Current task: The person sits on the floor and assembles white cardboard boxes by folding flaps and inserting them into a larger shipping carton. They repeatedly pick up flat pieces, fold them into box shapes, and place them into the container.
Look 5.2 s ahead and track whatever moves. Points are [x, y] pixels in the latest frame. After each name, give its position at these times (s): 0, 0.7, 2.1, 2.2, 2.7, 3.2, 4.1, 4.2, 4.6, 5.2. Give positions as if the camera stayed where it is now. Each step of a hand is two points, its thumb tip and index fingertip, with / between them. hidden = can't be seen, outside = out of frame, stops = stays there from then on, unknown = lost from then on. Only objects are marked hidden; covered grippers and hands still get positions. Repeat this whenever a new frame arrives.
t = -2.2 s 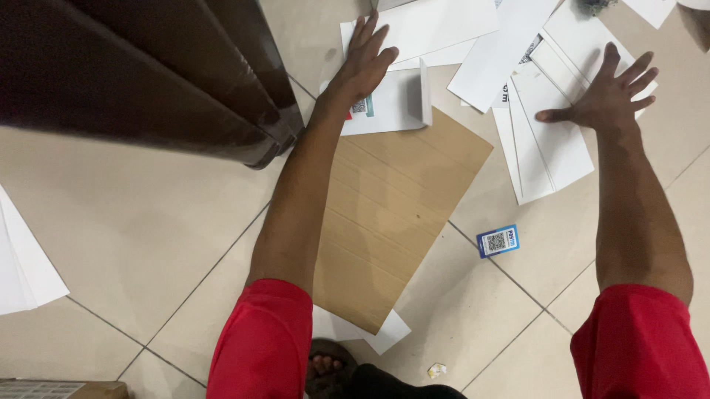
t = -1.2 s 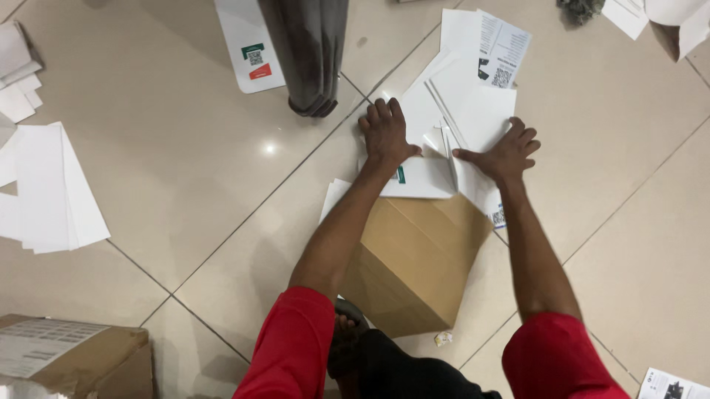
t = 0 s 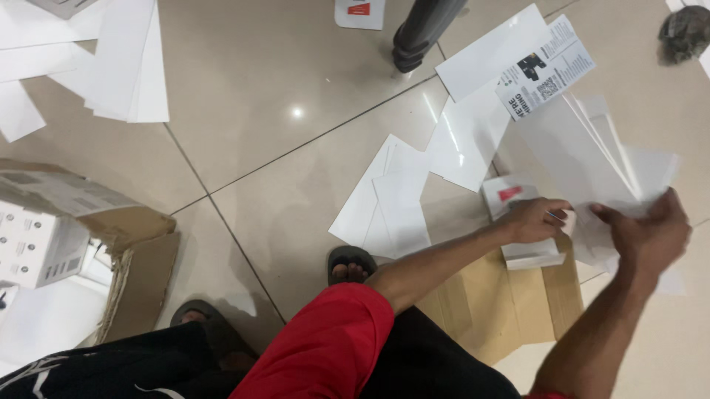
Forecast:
stack of white cardboard sheets: [593, 172] [292, 34] [339, 63] [341, 64] [293, 36] outside [42, 255] [41, 265] [29, 254] [29, 254]
white folded QR code stand: [521, 219] [587, 61] stops
stack of white cardboard sheets: [385, 199] [385, 199] [385, 199] [385, 199] [385, 199] [385, 199] [385, 199] [385, 199] [385, 199] [408, 143]
left hand: [559, 233]/[572, 211] [230, 93]/[211, 72] [304, 99]/[286, 82] [303, 104]/[287, 87] [246, 105]/[224, 74] outside [70, 313]/[11, 315] [61, 318]/[7, 314] [49, 261]/[42, 262] [148, 143]/[158, 132]
right hand: [592, 211]/[633, 208] [321, 43]/[321, 3] [368, 56]/[369, 0] [373, 47]/[367, 11] [337, 6]/[331, 3] outside [49, 225]/[9, 226] [39, 224]/outside [95, 128]/[90, 128] [420, 157]/[469, 122]

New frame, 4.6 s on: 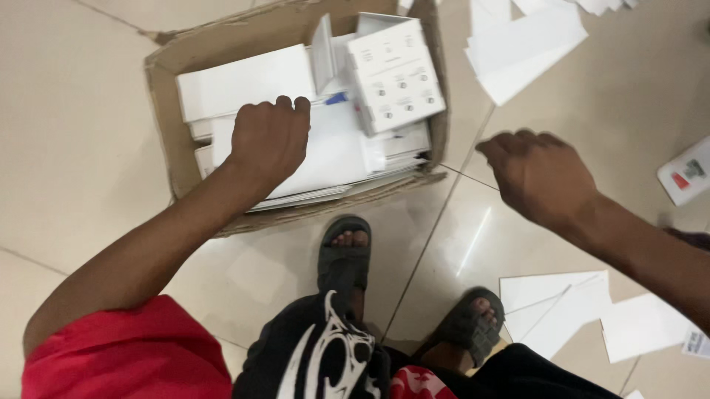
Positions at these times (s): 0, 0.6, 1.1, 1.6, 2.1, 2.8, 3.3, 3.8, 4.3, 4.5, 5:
printed hiring flyer: [699, 341] [699, 341] [699, 341] outside outside [648, 322] [647, 300] [647, 264] [646, 223] [646, 205] outside
white folded QR code stand: [687, 173] [687, 173] [687, 173] [617, 243] [576, 242] [523, 229] [524, 256] [519, 253] [552, 241] [564, 245] [548, 235]
stack of white cardboard sheets: [552, 305] [508, 327] [531, 344] [546, 342] stops
left hand: [303, 131]/[295, 120] [519, 237]/[524, 233] [606, 262]/[620, 258] [628, 291]/[644, 270] [575, 273]/[593, 260] [520, 241]/[524, 216] [530, 257]/[522, 250] [535, 259]/[527, 236] [557, 235]/[543, 197] [537, 236]/[527, 180] [539, 267]/[546, 195]
right hand: [496, 168]/[485, 152] [503, 340]/[543, 357] [551, 346]/[588, 361] [636, 368]/[660, 392] [589, 345]/[628, 362] [571, 313]/[595, 323] [574, 288]/[588, 291] [561, 280]/[575, 268] [601, 263]/[631, 249] [603, 262]/[627, 255] [584, 256]/[605, 237]

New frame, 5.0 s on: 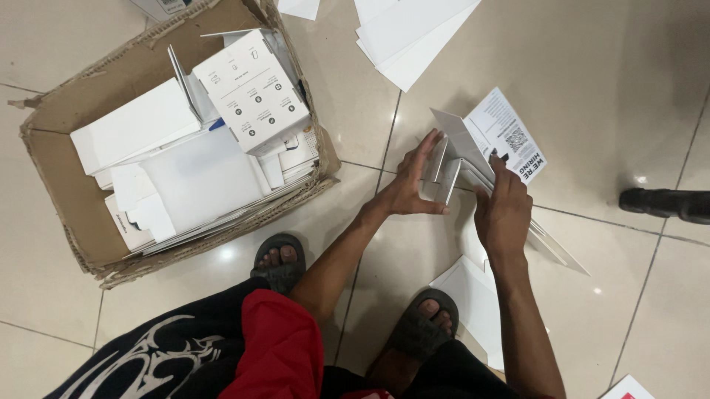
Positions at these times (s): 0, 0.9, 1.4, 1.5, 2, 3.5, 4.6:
white folded QR code stand: [472, 175] [472, 184] [466, 182] [463, 180] [491, 205] [74, 103] [79, 191]
left hand: [445, 212]/[433, 133] [433, 199]/[440, 132] [435, 198]/[443, 137] [437, 196]/[443, 141] [434, 191]/[448, 144] outside/[6, 91] [152, 189]/[138, 177]
right hand: [482, 189]/[494, 164] [502, 201]/[506, 166] [492, 202]/[490, 166] [470, 196]/[482, 161] [536, 235]/[609, 239] [123, 83]/[136, 33] [309, 173]/[301, 131]

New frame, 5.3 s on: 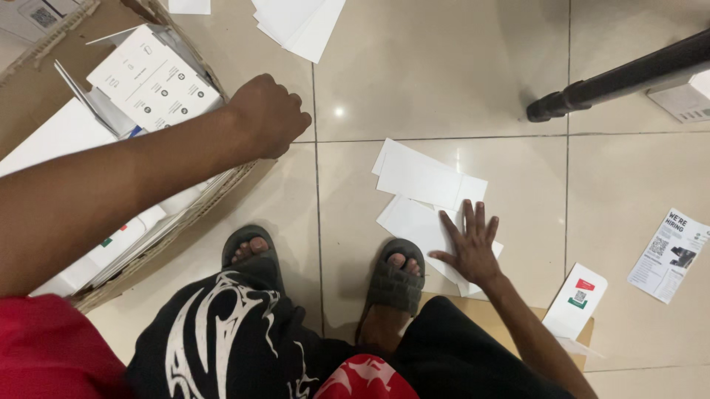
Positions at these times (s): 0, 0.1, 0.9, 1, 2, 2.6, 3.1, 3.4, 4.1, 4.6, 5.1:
stack of white cardboard sheets: [433, 199] [423, 194] [397, 143] [400, 144] [373, 151] [379, 189] [410, 165] [412, 151] [412, 169] [429, 152] [435, 166]
fanned white cardboard sheets: [297, 24] [297, 24] [307, 17] [309, 12] [366, 65] [429, 156] [420, 130] hidden hidden hidden hidden
left hand: [282, 136]/[289, 125] [288, 128]/[297, 118] [318, 46]/outside [319, 40]/outside [338, 102]/[343, 52] [390, 188]/[405, 156] [370, 172]/[381, 142] [367, 169]/[402, 107] [363, 158]/[395, 136] [370, 141]/[376, 122] [362, 144]/[365, 141]
right hand: [430, 257]/[443, 211] [420, 240]/[436, 200] [403, 193]/[432, 140] [406, 193]/[436, 151] [397, 205]/[415, 170] [431, 187]/[425, 166] [441, 183]/[441, 176] [435, 190]/[453, 147] [432, 190]/[445, 163] [468, 180]/[497, 161] [485, 189]/[488, 183]

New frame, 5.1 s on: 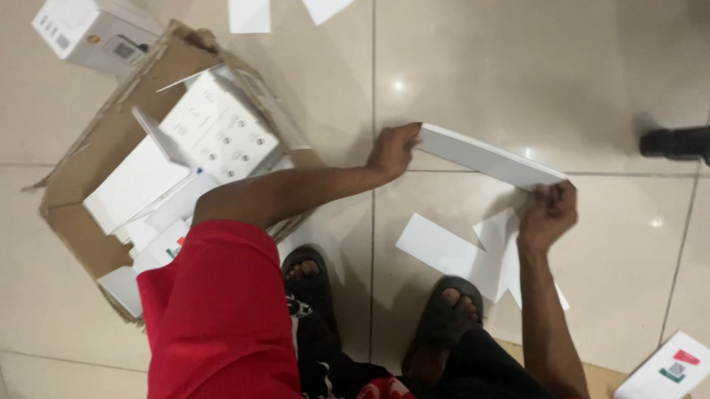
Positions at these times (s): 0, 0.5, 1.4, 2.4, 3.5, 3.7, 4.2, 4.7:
stack of white cardboard sheets: [491, 158] [351, 126] [100, 192] [116, 228] stops
few white cardboard strips: [479, 257] [479, 257] [479, 257] [470, 208] [461, 179] [457, 177] [383, 175] [176, 204]
left hand: [414, 139]/[418, 136] [232, 186]/[224, 160] [62, 233]/[58, 229] [405, 228]/[416, 201] [399, 192]/[398, 164] [395, 176]/[389, 157] [291, 234]/[283, 215] [125, 243]/[110, 229]
right hand: [546, 184]/[550, 178] [426, 116]/[428, 103] [112, 185]/[110, 180] [498, 255]/[534, 217] [507, 197]/[519, 189] [509, 194]/[521, 188] [447, 150]/[456, 152] [199, 192]/[188, 154]

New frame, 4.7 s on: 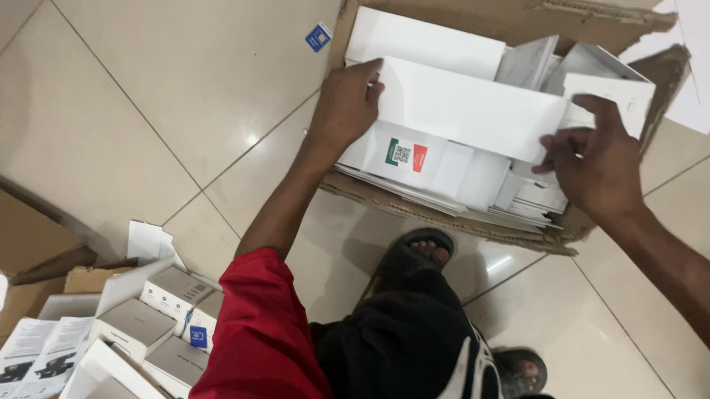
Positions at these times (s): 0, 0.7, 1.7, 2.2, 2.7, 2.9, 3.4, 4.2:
few white cardboard strips: [466, 109] [400, 64] [508, 33] [508, 33] [508, 33] [508, 33] [508, 33] hidden
left hand: [380, 88]/[381, 60] [343, 62]/[335, 59] outside outside outside outside outside outside
right hand: [552, 141]/[580, 104] [479, 104]/[470, 55] outside outside outside outside outside [638, 62]/[654, 13]

